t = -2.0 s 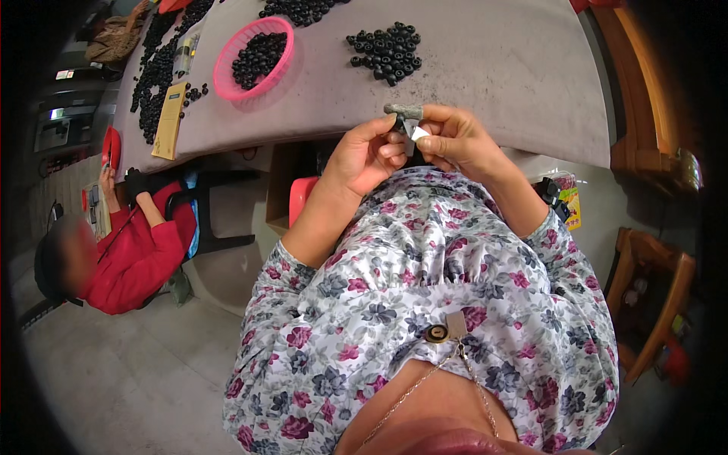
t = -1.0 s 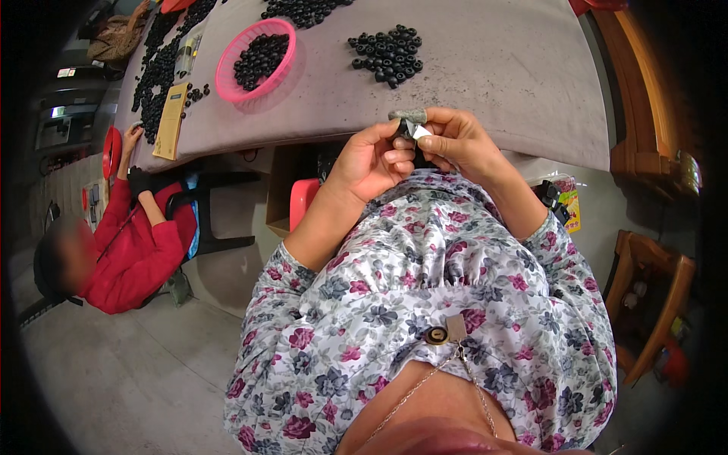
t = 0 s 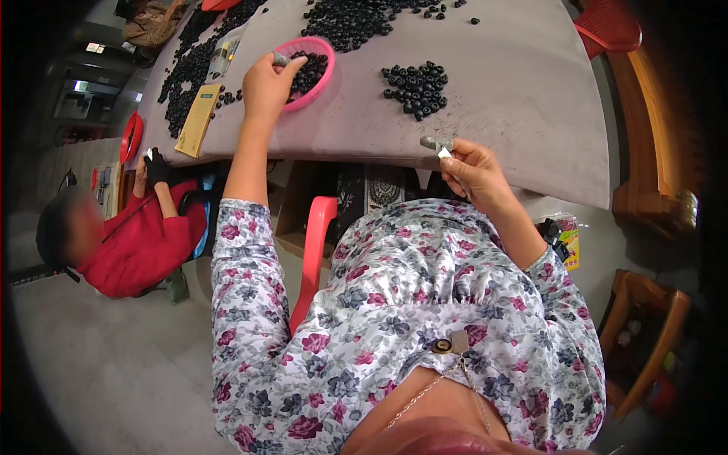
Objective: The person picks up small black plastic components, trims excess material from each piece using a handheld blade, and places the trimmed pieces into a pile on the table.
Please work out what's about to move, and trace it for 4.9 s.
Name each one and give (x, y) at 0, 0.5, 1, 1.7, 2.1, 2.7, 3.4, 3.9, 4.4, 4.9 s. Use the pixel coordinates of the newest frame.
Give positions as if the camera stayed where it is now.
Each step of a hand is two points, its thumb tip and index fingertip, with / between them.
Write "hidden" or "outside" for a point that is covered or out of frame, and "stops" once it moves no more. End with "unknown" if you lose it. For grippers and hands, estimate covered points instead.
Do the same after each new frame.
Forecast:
small silver trimming blade: (444, 154) (445, 152) (456, 154) (454, 163) (450, 168) (455, 170) (460, 168) (457, 170) (458, 171) (455, 164)
black plastic bead: hidden hidden (393, 107) (397, 119) (440, 152) (446, 157) (450, 158) (448, 163) stops
left hand: (300, 62)/(287, 69) (395, 92)/(385, 90) (392, 102)/(379, 95) (398, 125)/(387, 123) (429, 145)/(432, 153) (435, 150)/(440, 162) (440, 152)/(445, 166) (440, 156)/(444, 167) (436, 153)/(441, 163) (432, 152)/(438, 160)
right hand: (443, 158)/(438, 158) (443, 156)/(443, 161) (454, 158)/(452, 162) (452, 171)/(447, 166) (450, 176)/(442, 144) (455, 177)/(443, 156) (461, 172)/(448, 167) (458, 174)/(449, 172) (457, 177)/(445, 162) (455, 170)/(443, 159)

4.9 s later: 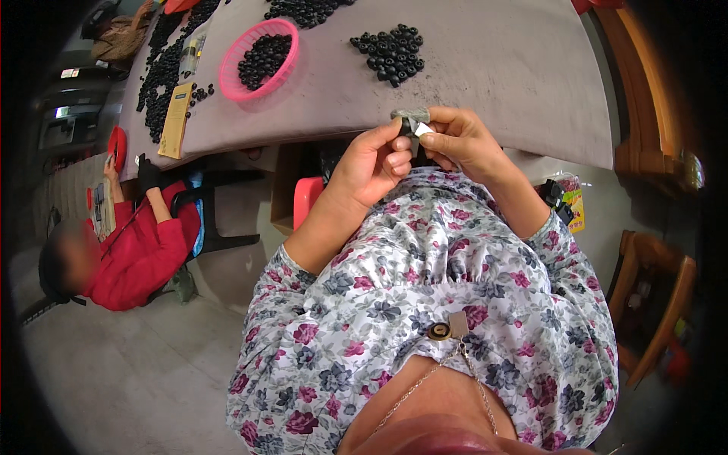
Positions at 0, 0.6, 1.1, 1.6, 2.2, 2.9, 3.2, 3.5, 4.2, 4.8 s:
small silver trimming blade: (422, 130) (389, 122) (388, 130) (413, 130) (429, 144) (427, 149) (432, 151) (433, 143) stops
black plastic bead: hidden hidden (328, 47) (369, 111) (412, 130) (412, 138) (418, 141) (422, 141) (417, 135) (416, 134)
left hand: (390, 118)/(399, 127) (305, 34)/(295, 31) (325, 46)/(311, 50) (359, 114)/(365, 112) (398, 123)/(407, 138) (398, 133)/(408, 143) (404, 135)/(413, 145) (409, 135)/(419, 146) (403, 128)/(413, 137) (403, 128)/(415, 136)
right hand: (421, 137)/(406, 125) (386, 128)/(386, 133) (384, 135)/(388, 146) (409, 138)/(402, 125) (427, 152)/(412, 139) (427, 156)/(411, 143) (431, 156)/(418, 151) (434, 147)/(423, 146) (431, 154)/(414, 137) (432, 148)/(418, 140)

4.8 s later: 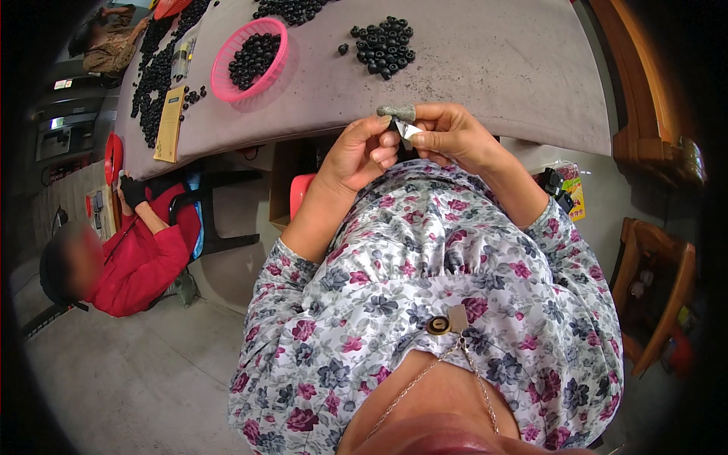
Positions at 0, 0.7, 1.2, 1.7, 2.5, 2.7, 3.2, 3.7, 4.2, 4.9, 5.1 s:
small silver trimming blade: (409, 131) (402, 124) (385, 119) (379, 124) (406, 126) (411, 130) (415, 126) stops
black plastic bead: (344, 49) (344, 49) (344, 49) (340, 49) (391, 111) (399, 114) (395, 114) (395, 116) (396, 117) stops
left hand: (381, 117)/(394, 124) (372, 114)/(385, 121) (213, 59)/(211, 63) (312, 48)/(297, 51) (373, 108)/(380, 117) (384, 112)/(395, 122) (384, 111)/(396, 116) (384, 111)/(396, 118) (385, 113)/(395, 120) (388, 120)/(398, 126) (390, 119)/(401, 124)
right hand: (412, 135)/(397, 128) (401, 133)/(385, 120) (384, 126)/(380, 127) (379, 130)/(375, 131) (404, 133)/(389, 102) (411, 140)/(394, 116) (413, 132)/(397, 115) (414, 131)/(402, 120) (413, 132)/(401, 124) (419, 134)/(405, 131) (420, 133)/(405, 127)

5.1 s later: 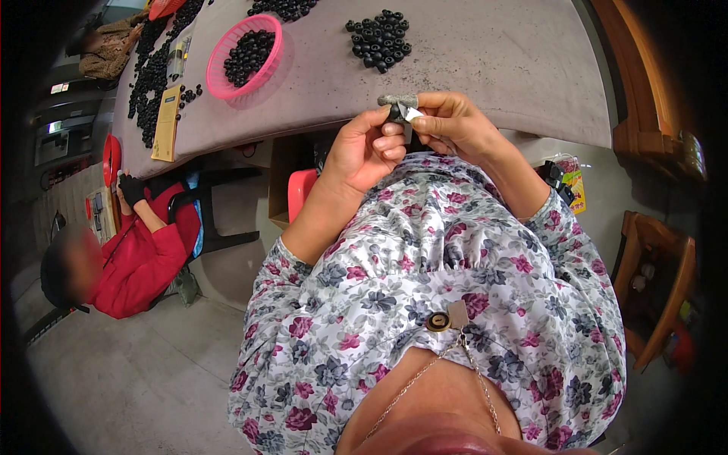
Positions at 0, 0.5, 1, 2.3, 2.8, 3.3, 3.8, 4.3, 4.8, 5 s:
small silver trimming blade: (412, 114) (391, 104) (385, 85) (386, 98) (395, 113) (397, 120) (401, 122) (401, 120) (391, 115) (372, 118)
black plastic bead: hidden hidden hidden (351, 76) (375, 102) (381, 110) (384, 115) (383, 114) (376, 111) (358, 117)
right hand: (412, 121)/(396, 116) (390, 110)/(373, 103) (385, 89)/(380, 92) (384, 105)/(374, 65) (393, 121)/(377, 107) (396, 128)/(380, 118) (400, 128)/(385, 122) (399, 125)/(386, 121) (389, 124)/(371, 111) (370, 129)/(353, 117)

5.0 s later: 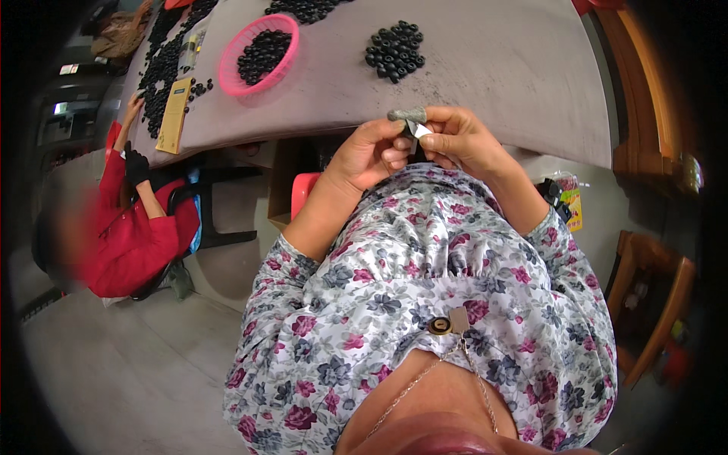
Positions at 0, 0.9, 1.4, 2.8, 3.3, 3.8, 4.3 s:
small silver trimming blade: (420, 130) (414, 128) (426, 129) outside outside outside outside
black plastic bead: (406, 127) (386, 105) hidden hidden hidden hidden hidden
left hand: (394, 119)/(408, 125) (381, 106)/(384, 111) (411, 114)/(411, 114) (426, 33)/outside outside outside outside
right hand: (419, 140)/(402, 127) (412, 136)/(408, 130) (421, 135)/(421, 121) outside outside outside outside

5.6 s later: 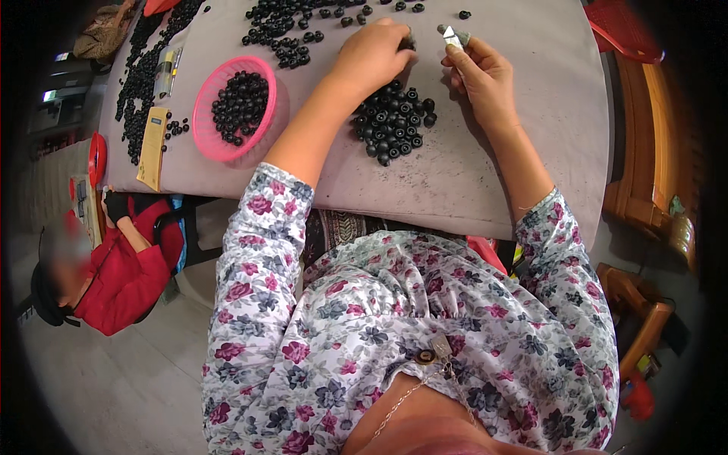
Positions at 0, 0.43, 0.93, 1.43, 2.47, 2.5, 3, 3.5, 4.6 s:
small silver trimming blade: (454, 41) (435, 44) (430, 44) (403, 43) (400, 116) (400, 116) (396, 126) (396, 117) (392, 132)
black plastic bead: (406, 44) (364, 39) hidden hidden hidden hidden hidden hidden hidden
black plastic bead: hidden hidden hidden (325, 64) (361, 95) (362, 95) (377, 107) (378, 105) (377, 117)
left hand: (413, 51)/(401, 36) (375, 50)/(364, 40) (364, 64)/(359, 56) (339, 70)/(332, 62) (351, 95)/(360, 88) (350, 95)/(360, 88) (368, 102)/(379, 85) (368, 101)/(381, 89) (366, 113)/(379, 98)
right hand: (450, 47)/(445, 43) (432, 52)/(429, 47) (428, 51)/(426, 48) (402, 52)/(401, 47) (400, 126)/(386, 92) (400, 126)/(386, 92) (400, 134)/(386, 117) (398, 125)/(385, 116) (393, 141)/(386, 133)

